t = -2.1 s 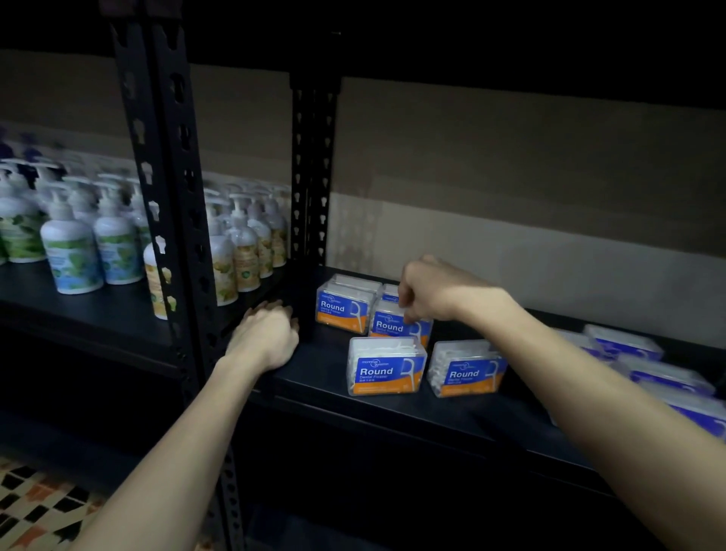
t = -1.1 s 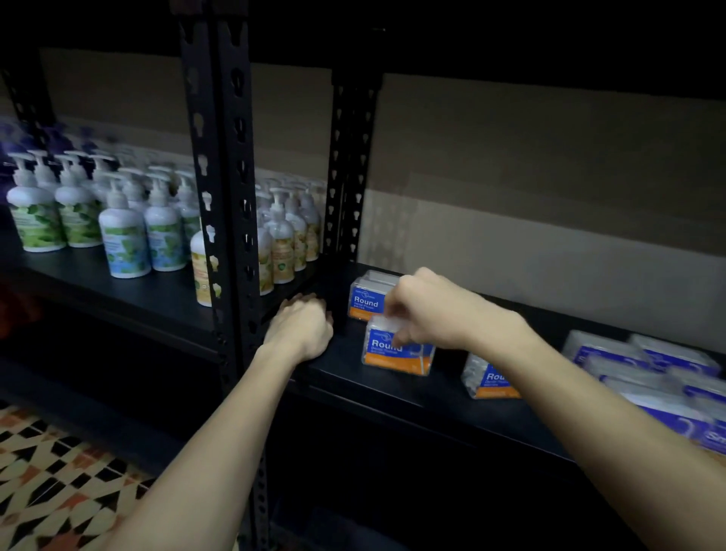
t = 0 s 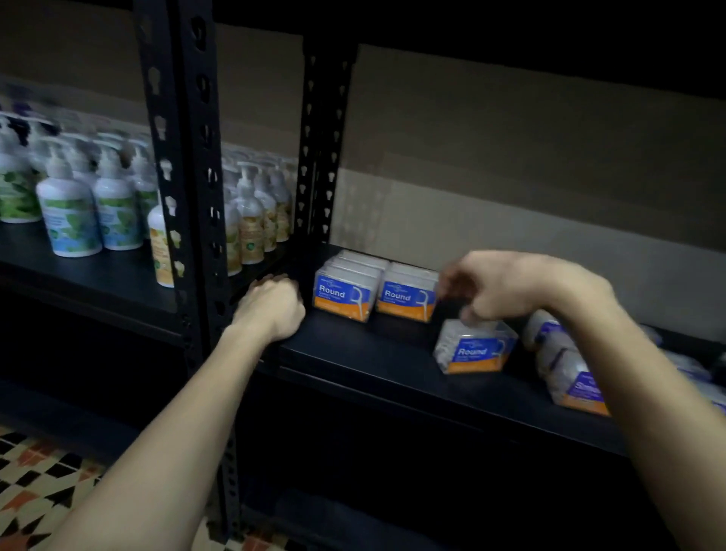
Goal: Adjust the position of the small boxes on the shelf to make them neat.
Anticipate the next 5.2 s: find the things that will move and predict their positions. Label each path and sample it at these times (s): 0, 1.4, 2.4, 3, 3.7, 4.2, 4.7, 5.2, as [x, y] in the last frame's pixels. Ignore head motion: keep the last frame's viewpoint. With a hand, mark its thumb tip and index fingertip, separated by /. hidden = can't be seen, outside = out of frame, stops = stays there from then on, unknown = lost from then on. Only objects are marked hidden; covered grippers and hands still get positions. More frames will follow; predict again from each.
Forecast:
blue Round floss box: [475, 348] [401, 307] [418, 311] stops
purple Smooth floss box: [547, 332] [547, 332] [547, 332] [547, 332] [612, 331] outside stops
purple Smooth floss box: [623, 332] [623, 332] [623, 332] [623, 332] [623, 332] [644, 336] [652, 340] outside
purple Smooth floss box: [558, 356] [558, 356] [558, 356] [558, 356] [558, 356] [558, 356] [558, 356] [572, 348]
left hand: [293, 294]/[292, 292] [294, 296]/[294, 292] [391, 281]/[379, 275] [634, 317]/[613, 300] [552, 306]/[541, 307] [633, 316]/[615, 317] [607, 324]/[597, 324] [626, 352]/[594, 351]
right hand: [464, 319]/[438, 301] [402, 318]/[418, 291] [503, 289]/[498, 298] outside [725, 447]/[719, 462] [724, 449]/[720, 466] stops

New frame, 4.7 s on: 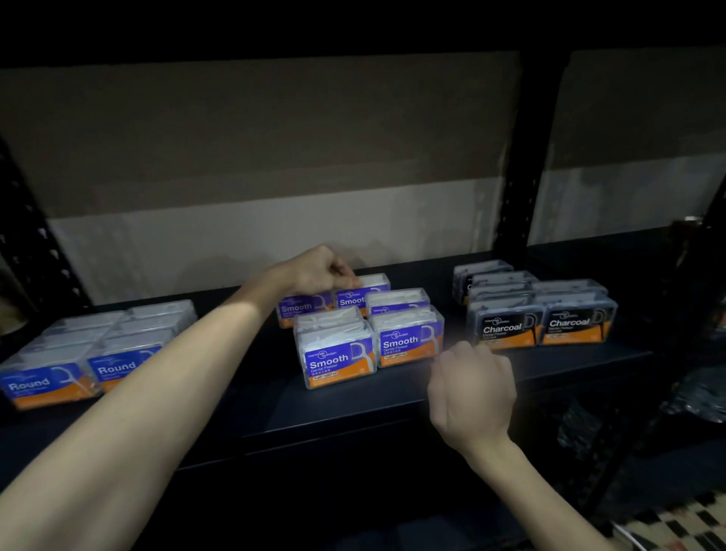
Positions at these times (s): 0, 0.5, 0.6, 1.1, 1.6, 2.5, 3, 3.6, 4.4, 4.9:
purple Smooth floss box: [329, 320] [329, 322] [326, 324] [304, 326] [305, 320] [302, 320] [301, 319] [306, 313] [300, 303] [300, 303]
purple Smooth floss box: [398, 302] [398, 302] [398, 302] [398, 302] [398, 302] [361, 308] [367, 301] stops
purple Smooth floss box: [337, 358] [337, 358] [337, 358] [337, 358] [337, 358] [337, 358] [337, 358] [337, 358] [303, 335] [298, 335]
left hand: [358, 285]/[357, 286] [354, 311]/[340, 319] [353, 317]/[340, 324] [323, 319]/[314, 299] [342, 286]/[338, 266] [357, 302]/[359, 285] [331, 320]/[298, 287] [336, 295]/[301, 290] [307, 345]/[302, 304] [370, 336]/[365, 271]

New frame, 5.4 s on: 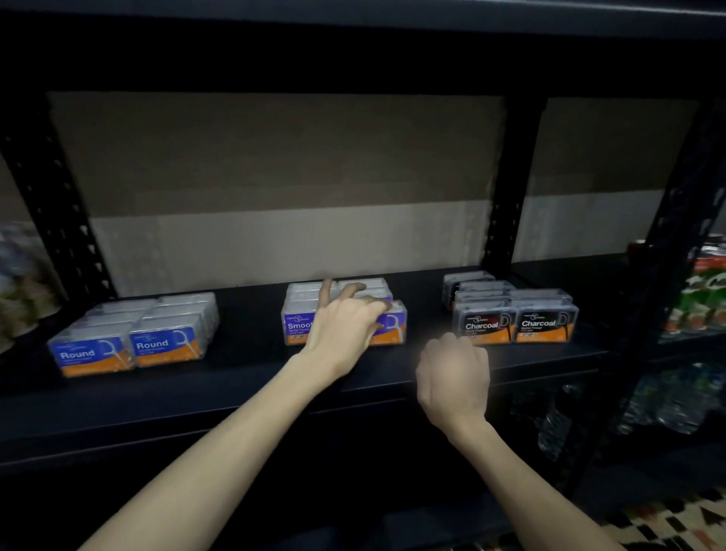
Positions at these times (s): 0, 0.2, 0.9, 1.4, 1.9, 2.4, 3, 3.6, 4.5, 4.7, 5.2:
black Charcoal floss box: [467, 282] [467, 282] [467, 282] [467, 282] [467, 282] [467, 282] [489, 274] [492, 276] [496, 278] stops
black Charcoal floss box: [482, 287] [482, 287] [482, 287] [482, 287] [482, 287] [482, 287] [482, 287] [446, 292] [465, 269] stops
left hand: [377, 322]/[387, 304] [369, 319]/[380, 298] [251, 262]/[311, 286] [267, 250]/[280, 267] [454, 334]/[443, 339] [466, 351]/[450, 327] [465, 351]/[450, 322] [464, 350]/[449, 325] [465, 348]/[452, 324] stops
right hand: [426, 353]/[436, 361] [426, 352]/[435, 360] [428, 352]/[435, 360] [425, 353]/[433, 361] [488, 303]/[490, 301] [463, 266]/[470, 267] [484, 257]/[494, 258] [466, 275]/[439, 282] [470, 284]/[448, 265] [479, 288]/[459, 273] [477, 287]/[464, 269]

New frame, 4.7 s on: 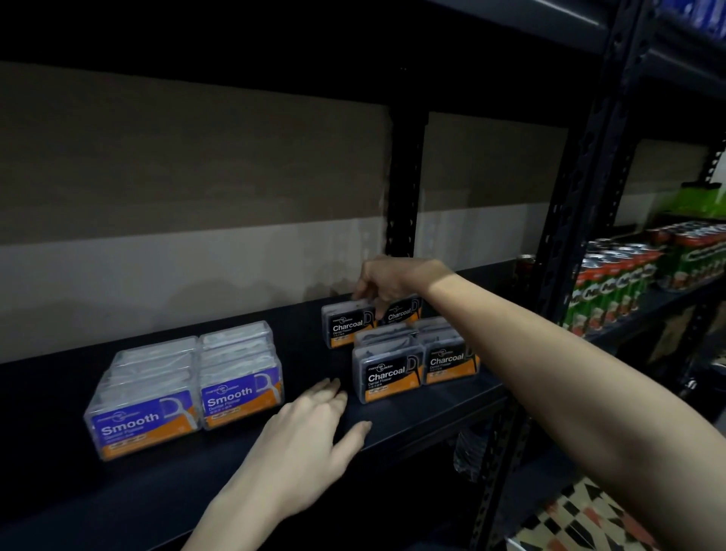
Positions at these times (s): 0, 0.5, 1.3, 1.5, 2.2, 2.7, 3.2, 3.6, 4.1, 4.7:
black Charcoal floss box: [385, 335] [385, 335] [385, 335] [384, 337] [366, 341] stops
black Charcoal floss box: [434, 325] [434, 325] [434, 325] [434, 325] [434, 325] [434, 325] [435, 328] [425, 323] [418, 319] [415, 321]
right hand: [381, 320]/[359, 303] [379, 319]/[363, 297] [394, 300]/[379, 296] [391, 334]/[385, 325] [371, 332]/[366, 318] [439, 300]/[423, 304] [457, 326]/[435, 321] [432, 332]/[407, 316] [428, 303]/[400, 272] [428, 317]/[396, 291]

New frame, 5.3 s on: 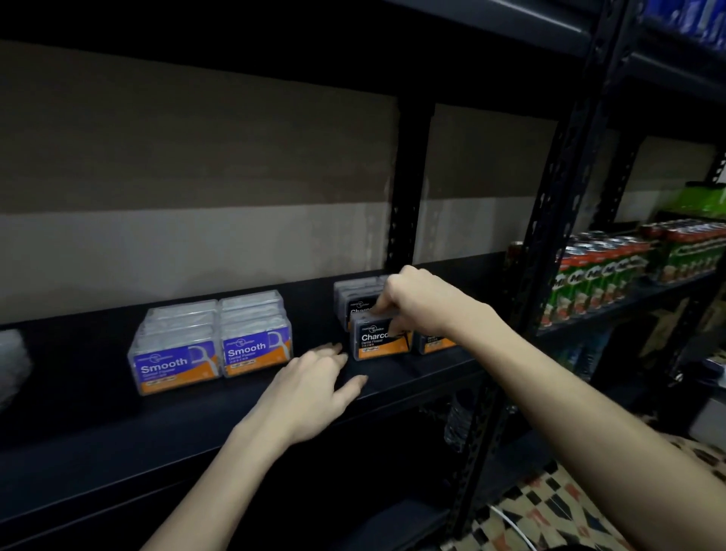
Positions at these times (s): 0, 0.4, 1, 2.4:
black Charcoal floss box: [380, 335] [375, 323] stops
black Charcoal floss box: [434, 340] [434, 340] [440, 330] [426, 309]
right hand: [394, 334]/[370, 307] [386, 322]/[361, 301] [458, 332]/[426, 308] [429, 322]/[391, 270]

